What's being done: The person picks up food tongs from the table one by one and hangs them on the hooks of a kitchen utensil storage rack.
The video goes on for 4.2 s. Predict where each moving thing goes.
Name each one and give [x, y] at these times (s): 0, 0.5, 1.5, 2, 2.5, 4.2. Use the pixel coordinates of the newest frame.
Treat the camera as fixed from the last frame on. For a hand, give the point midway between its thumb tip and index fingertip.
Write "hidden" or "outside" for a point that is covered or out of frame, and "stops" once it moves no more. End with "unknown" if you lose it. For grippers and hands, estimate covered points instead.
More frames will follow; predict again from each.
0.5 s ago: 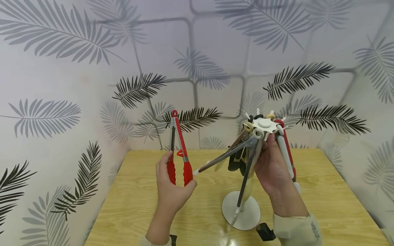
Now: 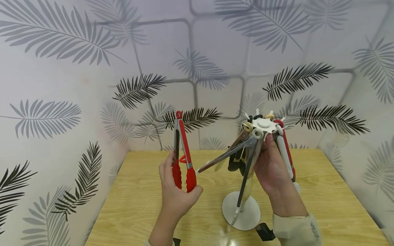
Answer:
red and steel tongs: [182, 154] [193, 160] [240, 172] [252, 174] [254, 174] hidden
left hand: [189, 163] [198, 168] [234, 183] [245, 188] [247, 186] unknown

